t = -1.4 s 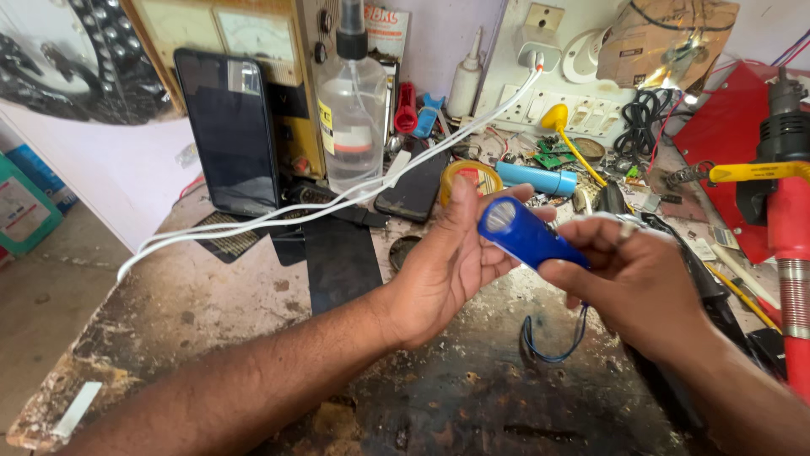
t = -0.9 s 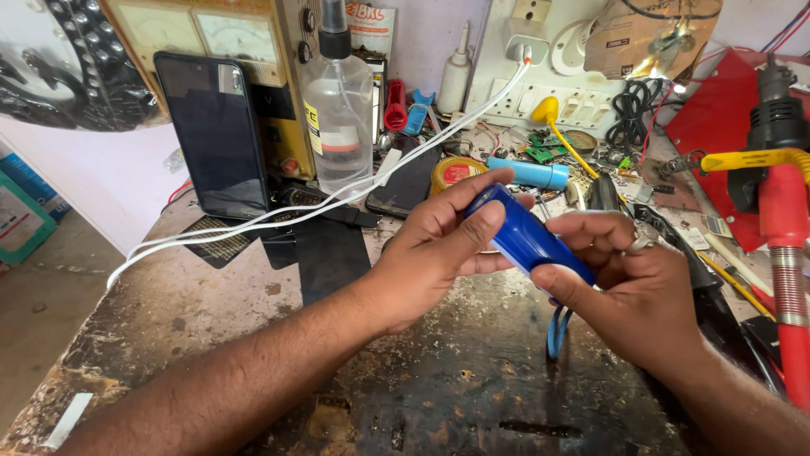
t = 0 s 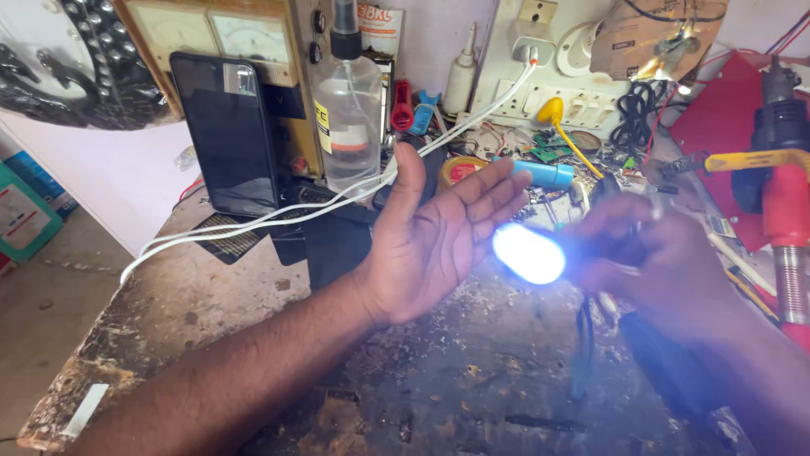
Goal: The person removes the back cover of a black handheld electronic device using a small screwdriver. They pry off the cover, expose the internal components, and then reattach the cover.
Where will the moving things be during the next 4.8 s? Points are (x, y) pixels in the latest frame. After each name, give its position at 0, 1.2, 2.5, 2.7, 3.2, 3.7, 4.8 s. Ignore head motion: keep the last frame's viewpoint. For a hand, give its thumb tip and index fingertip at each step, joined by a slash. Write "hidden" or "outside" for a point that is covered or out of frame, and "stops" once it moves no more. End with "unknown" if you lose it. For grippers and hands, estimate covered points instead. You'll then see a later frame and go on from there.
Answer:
blue flashlight with wrist strap: (547, 256) (533, 240) (417, 111) (422, 134) (257, 197) (222, 253) (217, 273)
black hair trimmer: (615, 227) (615, 227) (615, 227) (615, 227) (615, 227) (615, 227) (599, 211)
left hand: (391, 150)/(517, 170) (518, 249)/(516, 182) (435, 148)/(422, 72) (420, 171)/(427, 90) (256, 227)/(253, 194) (228, 265)/(208, 225) (534, 277)/(533, 240)
right hand: (576, 273)/(584, 243) (558, 282)/(546, 212) (515, 323)/(501, 330) (500, 343)/(508, 336) (492, 334)/(513, 317) (486, 330)/(498, 303) (583, 247)/(605, 215)

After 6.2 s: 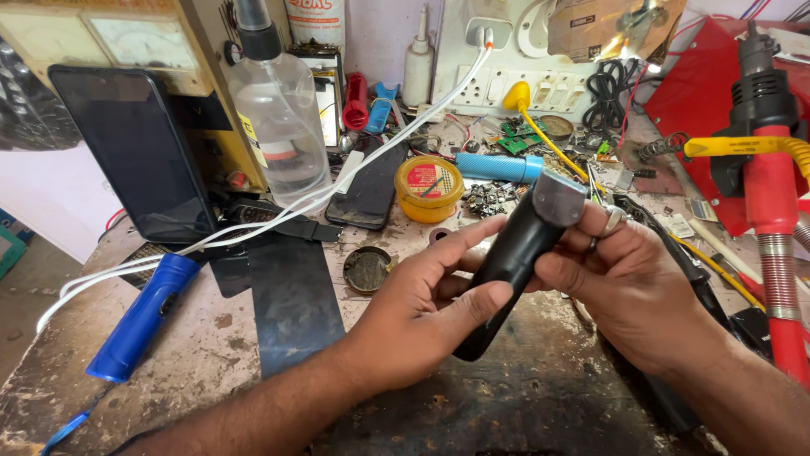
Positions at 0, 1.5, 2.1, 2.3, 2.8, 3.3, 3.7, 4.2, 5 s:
black hair trimmer: (514, 262) (467, 205) (453, 193) (454, 190) (455, 190) (467, 190) (476, 188) (473, 187) (474, 196)
left hand: (502, 302)/(499, 222) (466, 239)/(447, 171) (462, 228)/(441, 160) (462, 224)/(438, 158) (469, 220)/(464, 198) (473, 218)/(481, 202) (475, 215)/(490, 204) (472, 213)/(486, 205) (477, 228)/(461, 167)
right hand: (546, 267)/(529, 220) (542, 297)/(520, 241) (524, 284)/(510, 228) (530, 276)/(518, 223) (561, 230)/(547, 195) (576, 212)/(561, 180) (590, 206)/(571, 172) (580, 213)/(568, 174) (534, 257)/(530, 202)

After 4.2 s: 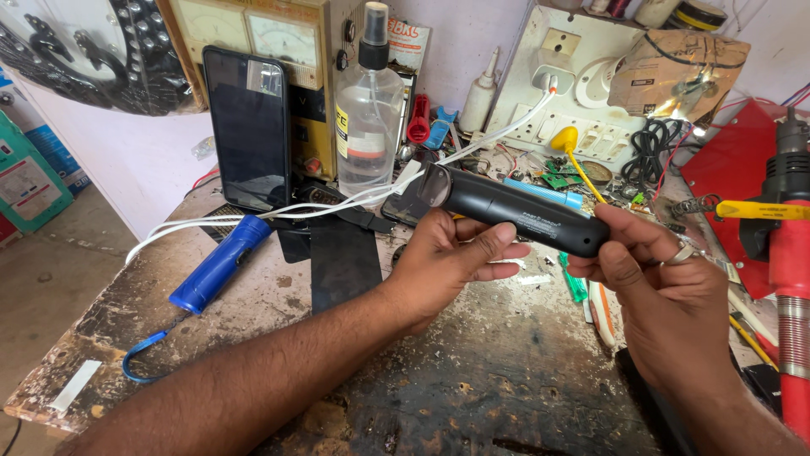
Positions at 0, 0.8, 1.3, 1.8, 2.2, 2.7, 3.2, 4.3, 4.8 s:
black hair trimmer: (513, 210) (512, 219) (522, 256) (518, 259) (515, 270) (508, 276) (538, 288) (532, 286) (468, 301)
left hand: (508, 233)/(520, 229) (511, 247)/(503, 191) (540, 282)/(541, 198) (547, 287)/(509, 149) (542, 282)/(505, 152) (544, 275)/(511, 177) (551, 335)/(551, 257) (544, 314)/(554, 255) (497, 263)/(516, 238)
right hand: (608, 251)/(600, 215) (557, 286)/(560, 236) (531, 306)/(549, 258) (523, 336)/(508, 326) (526, 351)/(503, 344) (505, 368)/(509, 358) (588, 301)/(574, 257) (586, 271)/(563, 258) (639, 254)/(644, 237)

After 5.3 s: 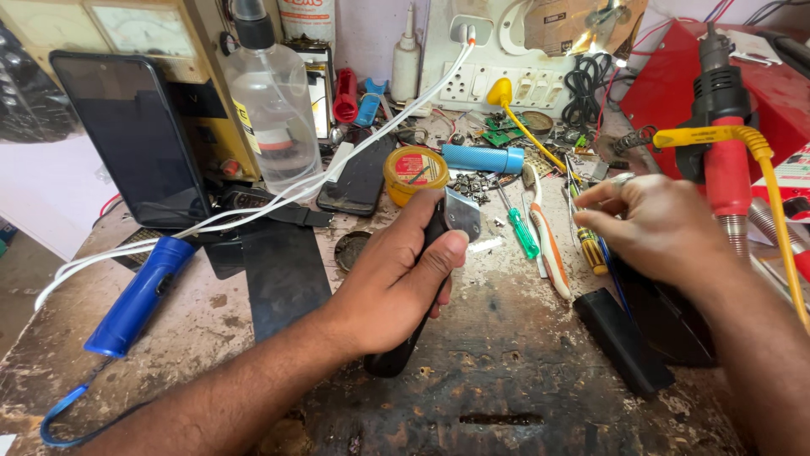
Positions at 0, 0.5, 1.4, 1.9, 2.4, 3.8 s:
black hair trimmer: (421, 286) (422, 287) (427, 278) (469, 235) (462, 233) (479, 254)
green-handled screwdriver: (519, 227) (523, 224) (580, 205) (522, 265) (513, 283) (539, 313)
left hand: (464, 241)/(462, 207) (472, 256)/(465, 214) (427, 236)/(450, 203) (441, 205)/(445, 185) (461, 230)/(464, 184) (441, 205)/(463, 208)
right hand: (578, 219)/(583, 204) (519, 241)/(542, 229) (614, 180)/(588, 159) (489, 282)/(483, 239) (486, 294)/(480, 255) (534, 234)/(474, 207)

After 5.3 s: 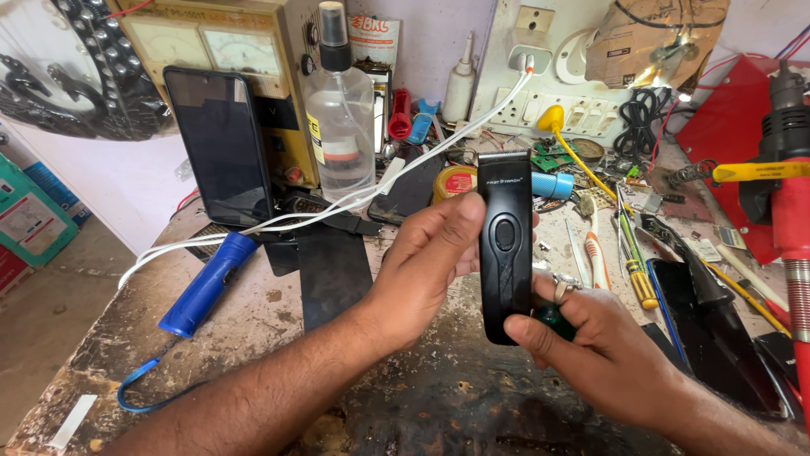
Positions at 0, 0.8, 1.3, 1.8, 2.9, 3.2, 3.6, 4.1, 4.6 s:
black hair trimmer: (505, 247) (505, 252) (494, 263) (460, 272) (457, 322) (455, 328) stops
green-handled screwdriver: (553, 319) (551, 317) (555, 317) (589, 274) (619, 241) (612, 241) (607, 243) stops
left hand: (470, 204)/(521, 211) (508, 237)/(526, 217) (514, 250)/(504, 212) (470, 227)/(508, 194) (506, 299)/(510, 280) (514, 314)/(510, 295) (514, 315)/(510, 297) (516, 317)/(516, 295) (514, 326)/(518, 279)
right hand: (516, 329)/(518, 332) (506, 324)/(509, 309) (490, 355)/(515, 288) (575, 286)/(543, 248) (636, 227)/(650, 168) (631, 227)/(643, 171) (618, 231)/(644, 176) (616, 227)/(639, 176) (632, 219)/(650, 189)

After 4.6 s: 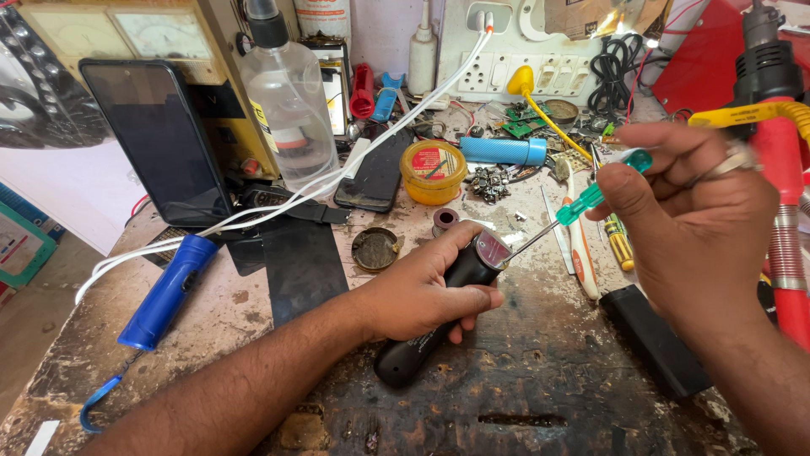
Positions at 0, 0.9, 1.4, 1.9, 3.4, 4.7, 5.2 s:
black hair trimmer: (439, 310) (439, 320) (456, 316) (460, 318) (441, 315) (446, 307) (445, 306)
green-handled screwdriver: (580, 205) (579, 214) (587, 212) (622, 239) (585, 277) (612, 215) (608, 223)
left hand: (498, 300)/(500, 252) (496, 306)/(493, 269) (510, 299)/(502, 270) (513, 288)/(521, 277) (514, 312)/(507, 301) (517, 262)/(505, 288) (516, 255)/(503, 283)
right hand: (608, 179)/(625, 146) (604, 172)/(603, 176) (685, 140)/(634, 175) (639, 224)/(627, 218) (599, 296)/(580, 267) (682, 193)/(655, 151) (682, 200)/(651, 179)

